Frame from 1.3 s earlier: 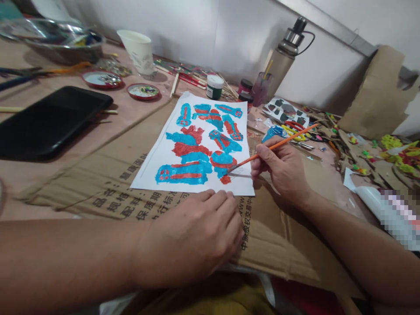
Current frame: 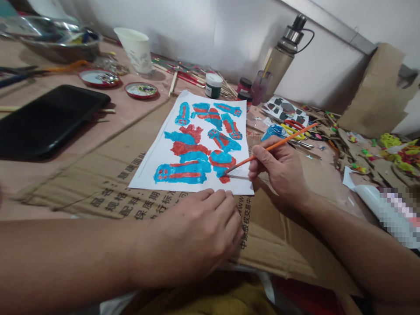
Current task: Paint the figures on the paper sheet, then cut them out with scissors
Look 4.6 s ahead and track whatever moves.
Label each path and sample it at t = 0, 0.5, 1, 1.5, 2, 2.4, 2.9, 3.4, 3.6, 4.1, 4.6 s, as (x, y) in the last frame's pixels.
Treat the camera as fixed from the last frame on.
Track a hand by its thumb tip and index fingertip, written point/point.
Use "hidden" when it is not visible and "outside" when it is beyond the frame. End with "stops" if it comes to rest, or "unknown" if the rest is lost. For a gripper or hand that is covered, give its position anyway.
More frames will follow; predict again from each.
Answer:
orange paintbrush: (270, 149) (272, 149) (275, 147) (274, 148) (275, 148) (281, 148) (303, 143) (316, 158) (303, 174) (294, 192) (287, 188)
right hand: (250, 144)/(256, 156) (251, 145)/(258, 157) (256, 142)/(260, 154) (257, 142)/(261, 154) (259, 142)/(264, 152) (265, 142)/(271, 153) (286, 134)/(292, 145) (298, 152)/(294, 157) (281, 169)/(278, 177) (264, 191)/(262, 194) (258, 186)/(255, 190)

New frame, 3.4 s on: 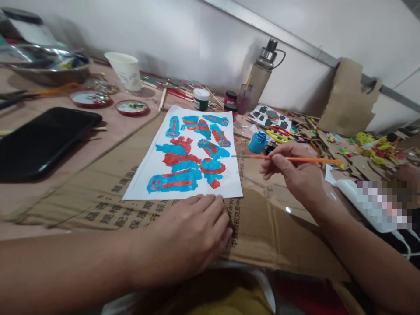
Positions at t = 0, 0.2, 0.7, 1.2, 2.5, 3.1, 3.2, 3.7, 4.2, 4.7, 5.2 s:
orange paintbrush: (287, 158) (279, 173) (274, 190) (268, 187) (275, 184) (277, 184) (273, 186) (276, 187) (273, 187) (275, 185) (277, 184)
right hand: (272, 154)/(272, 159) (259, 170)/(260, 178) (248, 191)/(247, 195) (243, 188)/(241, 192) (250, 183)/(250, 188) (252, 181)/(251, 188) (250, 184)/(247, 190) (250, 184)/(248, 191) (248, 185)/(246, 193) (251, 184)/(249, 189) (252, 182)/(251, 187)

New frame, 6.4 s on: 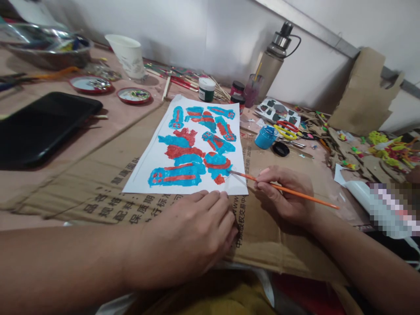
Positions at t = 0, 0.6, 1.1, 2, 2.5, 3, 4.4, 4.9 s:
orange paintbrush: (283, 189) (285, 185) (287, 188) (294, 181) (290, 163) (286, 161) (282, 171) (277, 168)
right hand: (256, 184)/(255, 193) (260, 181)/(258, 186) (260, 184)/(258, 188) (265, 175)/(268, 184) (272, 155)/(277, 167) (269, 154)/(275, 164) (255, 170)/(258, 179) (254, 167)/(258, 176)

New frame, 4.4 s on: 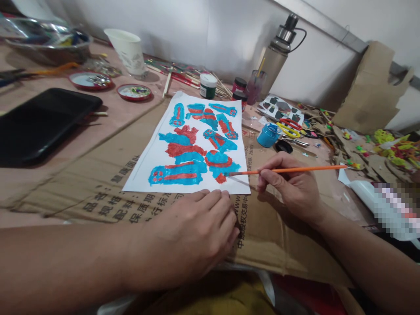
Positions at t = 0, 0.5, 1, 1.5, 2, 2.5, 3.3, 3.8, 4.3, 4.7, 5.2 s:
orange paintbrush: (286, 171) (281, 167) (282, 166) (283, 166) (288, 168) (288, 168) (288, 165) (299, 164) (294, 186) (287, 188) (297, 190)
right hand: (259, 170)/(262, 178) (258, 166)/(261, 175) (259, 165)/(263, 173) (260, 164)/(265, 173) (266, 164)/(268, 174) (266, 166)/(268, 175) (263, 163)/(270, 172) (273, 162)/(275, 170) (265, 188)/(263, 195) (260, 190)/(256, 195) (266, 190)/(265, 200)

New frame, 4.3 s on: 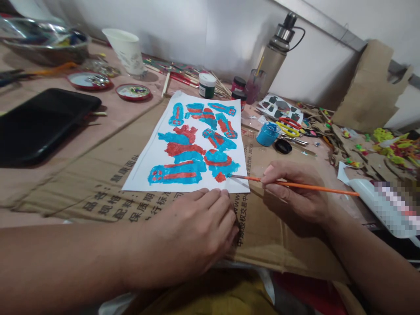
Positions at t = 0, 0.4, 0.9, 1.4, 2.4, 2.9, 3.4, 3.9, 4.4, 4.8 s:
orange paintbrush: (293, 185) (286, 186) (296, 188) (297, 188) (297, 182) (298, 183) (301, 168) (268, 151) (265, 154) (264, 154)
left hand: (236, 229)/(223, 227) (234, 230)/(225, 227) (233, 230)/(225, 227) (232, 230)/(225, 227) (233, 229)/(225, 228) (238, 230)/(230, 219) (240, 225)/(233, 216) (235, 231)/(232, 219) (228, 229)/(231, 217) (226, 226)/(230, 218)
right hand: (264, 187)/(262, 193) (259, 189)/(255, 194) (265, 189)/(264, 198) (266, 189)/(263, 196) (268, 180)/(266, 185) (270, 183)/(270, 187) (277, 164)/(274, 165) (251, 146)/(244, 152) (248, 150)/(242, 154) (247, 150)/(243, 153)

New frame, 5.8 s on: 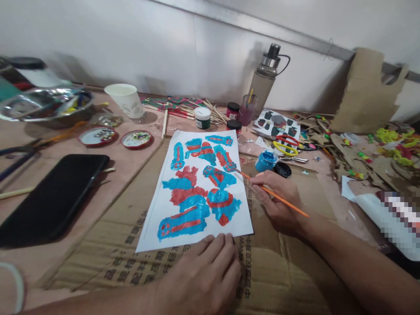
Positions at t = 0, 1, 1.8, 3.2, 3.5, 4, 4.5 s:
orange paintbrush: (269, 191) (260, 183) (266, 184) (317, 171) (323, 170) (335, 162) (331, 139)
left hand: (236, 279)/(236, 260) (238, 276)/(237, 260) (239, 270)/(233, 266) (240, 278)/(247, 277) (227, 226)/(238, 228) (149, 147)/(154, 150) (154, 148)/(157, 153)
right hand: (253, 189)/(246, 189) (243, 178)/(238, 181) (253, 180)/(246, 182) (303, 165)/(298, 162) (313, 164)/(303, 161) (330, 154)/(318, 158) (327, 132)/(318, 135)

